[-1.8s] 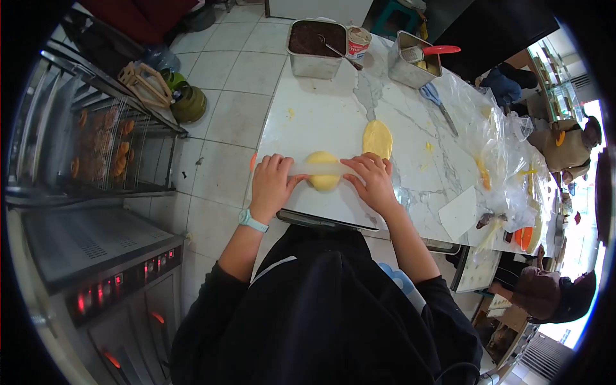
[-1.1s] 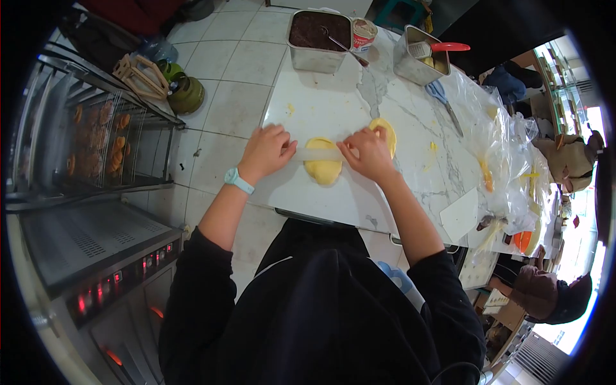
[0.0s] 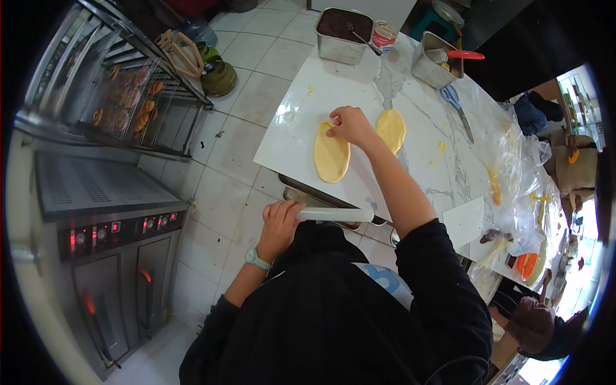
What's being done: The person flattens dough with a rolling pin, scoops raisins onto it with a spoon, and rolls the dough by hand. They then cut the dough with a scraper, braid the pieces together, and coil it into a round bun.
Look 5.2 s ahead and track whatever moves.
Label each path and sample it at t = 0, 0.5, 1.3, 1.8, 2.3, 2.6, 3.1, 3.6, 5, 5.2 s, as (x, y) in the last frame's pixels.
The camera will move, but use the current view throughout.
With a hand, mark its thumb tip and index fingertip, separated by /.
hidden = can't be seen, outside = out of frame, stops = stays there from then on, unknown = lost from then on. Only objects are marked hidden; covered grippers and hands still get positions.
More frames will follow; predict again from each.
white rolling pin: (325, 214) (307, 215) (279, 194) (270, 180) (301, 172) (378, 167) (449, 180) stops
yellow dough piece: (331, 153) (332, 157) (320, 122) (322, 115) (333, 125) stops
left hand: (300, 218)/(302, 202) (281, 224)/(278, 209) (253, 199)/(251, 184) (245, 182)/(245, 166) (277, 155)/(286, 142) (351, 146)/(362, 117) (354, 157)/(349, 122) (343, 168)/(334, 136) (396, 175)/(393, 174) (392, 164)/(391, 165)
right hand: (329, 127)/(335, 114) (336, 143)/(336, 133) (319, 126)/(330, 102) (319, 129)/(336, 106) (353, 168)/(355, 148) (383, 203)/(391, 191) (434, 205)/(453, 202) (442, 259)/(457, 256) (320, 317)/(320, 316) (322, 317)/(322, 317)

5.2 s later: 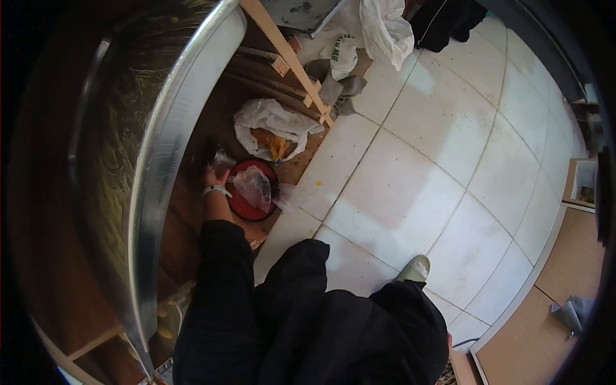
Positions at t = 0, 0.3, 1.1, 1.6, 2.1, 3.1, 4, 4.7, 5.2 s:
square metal container of raisins: (210, 162) (222, 167) outside hidden hidden hidden hidden hidden hidden
clear plastic wrap: (219, 161) (227, 179) outside hidden hidden hidden hidden hidden hidden
left hand: (202, 165)/(210, 162) (206, 171)/(209, 169) outside unknown
right hand: (439, 332)/(440, 328) (443, 331)/(444, 327) outside unknown

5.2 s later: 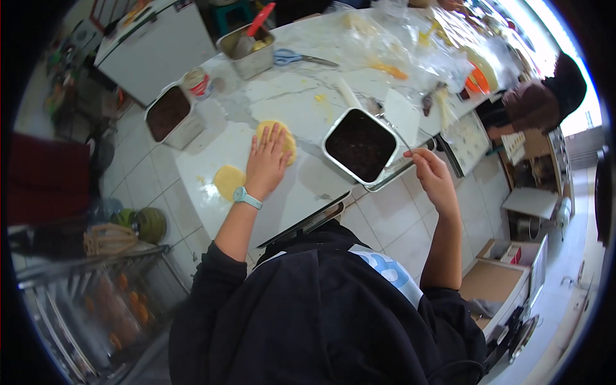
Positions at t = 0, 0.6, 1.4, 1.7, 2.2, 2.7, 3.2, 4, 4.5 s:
square metal container of raisins: (360, 145) (363, 147) (358, 165) (316, 158) (222, 148) (170, 195) (177, 207) (183, 219) (177, 219)
long metal spoon: (390, 126) (368, 146) (362, 186) (328, 182) (282, 129) (296, 135) (296, 148) (218, 198) (226, 222)
left hand: (289, 149)/(284, 132) (340, 134)/(344, 119) (328, 159)/(333, 128) (288, 157)/(287, 119) (203, 152)/(190, 123) (157, 211)/(140, 190) (164, 221)/(151, 198) (173, 218)/(159, 191) (172, 219)/(157, 190)
right hand: (415, 154)/(407, 155) (392, 155)/(386, 149) (389, 187)/(381, 185) (351, 181)/(344, 180) (317, 130)/(309, 130) (312, 141)/(309, 138) (312, 179)/(308, 160) (246, 213)/(238, 204) (236, 216)/(236, 215)

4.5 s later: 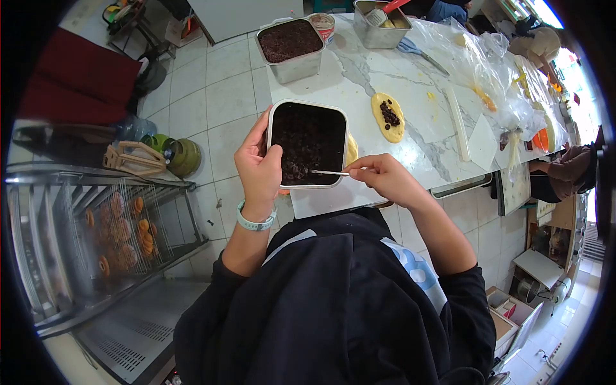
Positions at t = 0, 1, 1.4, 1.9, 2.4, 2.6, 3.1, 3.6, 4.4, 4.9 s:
square metal container of raisins: (307, 144) (277, 137) (272, 141) (279, 143) (279, 145) (280, 144) (280, 146) (284, 148) (289, 154) (299, 159)
long metal spoon: (328, 173) (408, 126) (402, 130) (406, 128) (402, 123) (408, 114) (403, 130) (408, 143) (400, 130) (368, 145)
left hand: (277, 146)/(272, 106) (248, 141)/(236, 112) (244, 145)/(233, 117) (251, 146)/(241, 118) (252, 147)/(242, 119) (251, 148)/(241, 118) (252, 150)/(242, 119) (256, 152)/(245, 122) (260, 158)/(250, 127) (271, 160)/(264, 125)
right hand: (353, 169)/(347, 169) (416, 140)/(415, 137) (406, 157)/(409, 137) (413, 152)/(415, 133) (411, 149)/(413, 133) (416, 142)/(417, 127) (411, 159)/(413, 142) (411, 175)/(416, 157) (403, 161)/(408, 145) (399, 180)/(397, 164)

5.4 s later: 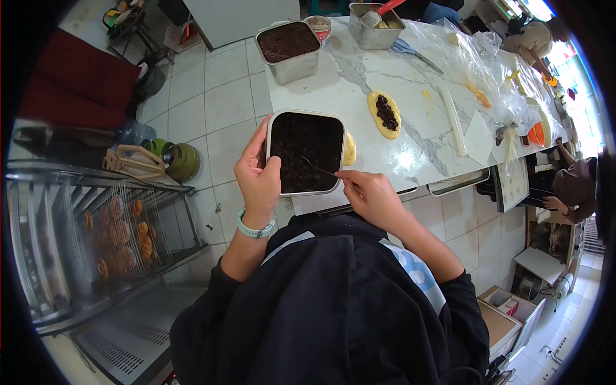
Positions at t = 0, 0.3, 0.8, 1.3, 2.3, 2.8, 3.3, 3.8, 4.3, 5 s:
square metal container of raisins: (305, 153) (304, 155) (290, 150) (259, 153) (254, 155) (265, 172) (265, 201) (233, 186) (223, 175) (225, 175)
long metal spoon: (321, 169) (320, 178) (334, 154) (351, 137) (420, 124) (420, 110) (411, 98) stops
left hand: (275, 156)/(270, 118) (275, 156)/(272, 118) (262, 155)/(253, 122) (233, 162)/(218, 133) (230, 171)/(216, 140) (245, 194)/(223, 161) (250, 227)/(221, 197) (215, 209)/(192, 179) (204, 196)/(185, 167) (206, 195)/(189, 165)
right hand: (347, 182)/(339, 173) (343, 180)/(335, 174) (369, 165)/(358, 162) (367, 157)/(364, 146) (428, 146)/(427, 138) (417, 120)/(420, 114) (381, 105)/(381, 95) (387, 100)/(386, 96) (345, 142)/(345, 134) (383, 118)/(384, 110)

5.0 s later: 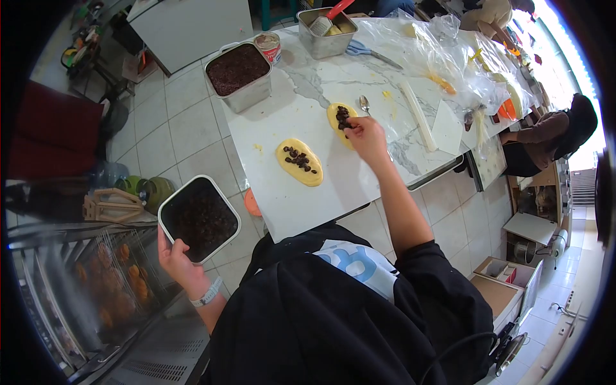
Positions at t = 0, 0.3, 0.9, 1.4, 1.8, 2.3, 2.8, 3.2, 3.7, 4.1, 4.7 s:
square metal container of raisins: (199, 219) (201, 218) (200, 217) (201, 215) (204, 214) (205, 213) (207, 211) (210, 212) (227, 198) (235, 195) (242, 195)
long metal spoon: (367, 108) (367, 108) (367, 108) (367, 108) (367, 108) (367, 108) (367, 108) (367, 108) (376, 125) (358, 113) (252, 218)
left hand: (185, 243)/(163, 216) (185, 241)/(163, 214) (185, 239)/(163, 213) (187, 238)/(166, 211) (187, 237)/(166, 208) (189, 235)/(168, 206) (189, 233)/(169, 205) (191, 231)/(172, 203) (201, 213)/(184, 184) (208, 207)/(189, 175) (217, 206)/(202, 169)
right hand: (344, 131)/(344, 122) (347, 120)/(350, 113) (347, 121)/(350, 111) (356, 113)/(356, 109) (355, 115)/(356, 110) (357, 116)/(358, 111) (310, 166)/(310, 163) (369, 138)/(370, 131) (379, 144)/(383, 138) (378, 132)/(374, 129) (297, 207)/(286, 202)

